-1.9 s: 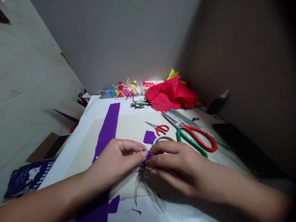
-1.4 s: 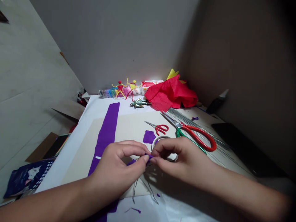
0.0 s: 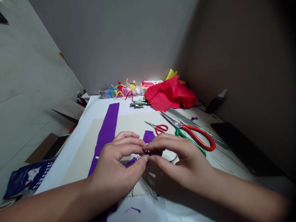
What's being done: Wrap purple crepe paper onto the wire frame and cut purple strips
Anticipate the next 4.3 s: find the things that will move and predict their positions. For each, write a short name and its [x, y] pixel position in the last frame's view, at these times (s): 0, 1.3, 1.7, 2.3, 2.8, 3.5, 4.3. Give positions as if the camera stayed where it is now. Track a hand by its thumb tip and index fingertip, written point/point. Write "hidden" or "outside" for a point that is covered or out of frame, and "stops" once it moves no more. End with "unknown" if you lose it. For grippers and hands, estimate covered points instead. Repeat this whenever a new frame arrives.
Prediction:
wire figure frame wrapped in purple crepe paper: [145, 158] [147, 159] [146, 156] [152, 169] [154, 166] [151, 158] [151, 157]
left hand: [146, 153]/[151, 156] [151, 160]/[157, 170] [145, 155]/[154, 163] [144, 165]/[158, 173] [146, 166]/[159, 170] [148, 161]/[156, 163] [147, 158]/[156, 164]
right hand: [154, 156]/[145, 153] [157, 157]/[161, 167] [155, 148]/[157, 150] [159, 163]/[155, 153] [160, 166]/[157, 148] [155, 156]/[160, 150] [166, 160]/[162, 155]

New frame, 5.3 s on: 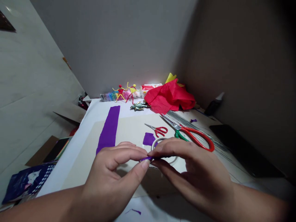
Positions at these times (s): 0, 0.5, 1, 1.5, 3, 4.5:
wire figure frame wrapped in purple crepe paper: [149, 159] [150, 156] [149, 157] [147, 156] [145, 156] [141, 149]
left hand: [144, 160]/[154, 161] [142, 158]/[148, 158] [146, 157]/[147, 162] [147, 156]/[143, 176] [154, 167]/[159, 174] [145, 146]/[149, 153]
right hand: [162, 165]/[156, 154] [158, 158]/[155, 153] [156, 158]/[151, 149] [155, 153]/[150, 147] [155, 147]/[149, 160] [151, 148]/[154, 158]

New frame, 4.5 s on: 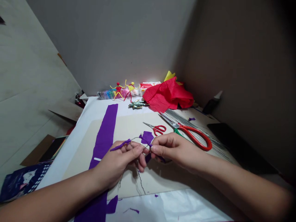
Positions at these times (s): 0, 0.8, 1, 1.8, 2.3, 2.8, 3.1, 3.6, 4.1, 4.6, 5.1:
wire figure frame wrapped in purple crepe paper: [140, 148] [139, 148] [138, 148] [138, 149] [138, 147] [138, 147] [139, 148] [137, 146] [137, 146] [142, 155] [142, 152]
left hand: [145, 146]/[149, 153] [142, 145]/[144, 153] [143, 145]/[144, 153] [143, 146]/[142, 156] [141, 145]/[142, 156] [142, 146]/[144, 154] [142, 147]/[145, 155] [140, 144]/[143, 151] [142, 145]/[144, 152] [149, 156]/[148, 174] [147, 153]/[149, 161]
right hand: [150, 147]/[154, 158] [151, 150]/[151, 158] [152, 150]/[153, 158] [150, 151]/[154, 159] [153, 145]/[149, 156] [152, 142]/[150, 158] [148, 146]/[155, 158] [151, 150]/[154, 157] [151, 148]/[149, 146] [149, 150]/[153, 157] [151, 145]/[151, 143]

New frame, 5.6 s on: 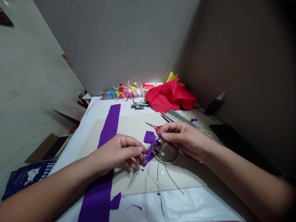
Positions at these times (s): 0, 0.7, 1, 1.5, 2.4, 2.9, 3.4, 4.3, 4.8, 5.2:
wire figure frame wrapped in purple crepe paper: [158, 154] [152, 152] [153, 154] [153, 154] [153, 154] [153, 154] [153, 151] [126, 134] [130, 139] [137, 123]
long purple crepe paper strip: [105, 141] [82, 166] [85, 166] [83, 171] [85, 171] [84, 175] [82, 177] [93, 170] stops
left hand: [147, 150]/[149, 156] [108, 129]/[113, 128] [99, 122]/[102, 121] [94, 126]/[94, 122] [92, 134]/[91, 128] [91, 133]/[90, 127] [94, 135]/[95, 125] [87, 154]/[100, 142] [103, 173]/[119, 154] [117, 144]/[122, 141]
right hand: [161, 137]/[161, 137] [145, 149]/[140, 148] [117, 175]/[109, 172] [59, 190]/[67, 187] unknown

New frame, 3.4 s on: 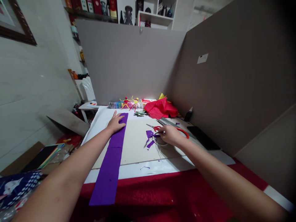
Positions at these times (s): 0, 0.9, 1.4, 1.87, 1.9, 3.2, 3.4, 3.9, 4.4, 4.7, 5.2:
wire figure frame wrapped in purple crepe paper: [154, 139] [140, 125] [141, 128] [145, 120] [145, 120] [150, 138] [150, 138] [149, 138] [150, 139] [150, 134] [150, 127]
small red scissors: [156, 128] [156, 128] [156, 128] [157, 128] [157, 128] [162, 121] [163, 123] [159, 133] [156, 134] [157, 133] [151, 143]
left hand: [124, 122]/[124, 117] [133, 122]/[135, 119] [146, 122]/[148, 120] [147, 116]/[147, 118] [147, 116]/[147, 118] [153, 122]/[154, 123] [153, 121]/[155, 122] [152, 117]/[156, 120] [155, 122]/[156, 121] [155, 120]/[156, 123] [154, 117]/[153, 121]
right hand: [159, 134]/[158, 131] [145, 123]/[147, 123] [144, 123]/[146, 126] [158, 119]/[160, 121] [159, 119]/[160, 120] [163, 113]/[161, 114] [163, 115]/[161, 116] [161, 121]/[161, 120] [159, 123]/[157, 123] [159, 121]/[158, 123] [157, 128]/[158, 130]

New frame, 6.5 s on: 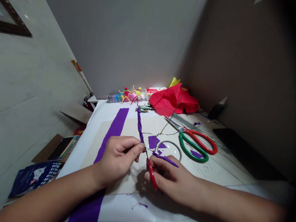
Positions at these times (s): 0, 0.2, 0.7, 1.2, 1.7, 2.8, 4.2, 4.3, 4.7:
wire figure frame wrapped in purple crepe paper: [151, 138] [151, 138] [150, 139] [150, 139] [150, 140] [150, 140] [152, 142] [152, 142] [156, 151]
small red scissors: [150, 166] [150, 167] [150, 168] [151, 168] [151, 167] [155, 166] [157, 153] [162, 144] [174, 133]
left hand: [143, 145]/[138, 160] [143, 145]/[138, 160] [143, 147]/[138, 162] [143, 148]/[139, 162] [143, 148]/[139, 162] [145, 143]/[146, 152] [146, 145]/[144, 158] [146, 144]/[145, 155] [151, 149]/[150, 161]
right hand: [146, 176]/[154, 182] [147, 173]/[152, 181] [147, 177]/[154, 183] [151, 174]/[154, 183] [147, 173]/[155, 180] [153, 172]/[157, 177] [153, 159]/[159, 170] [156, 150]/[161, 163] [163, 140]/[161, 136]

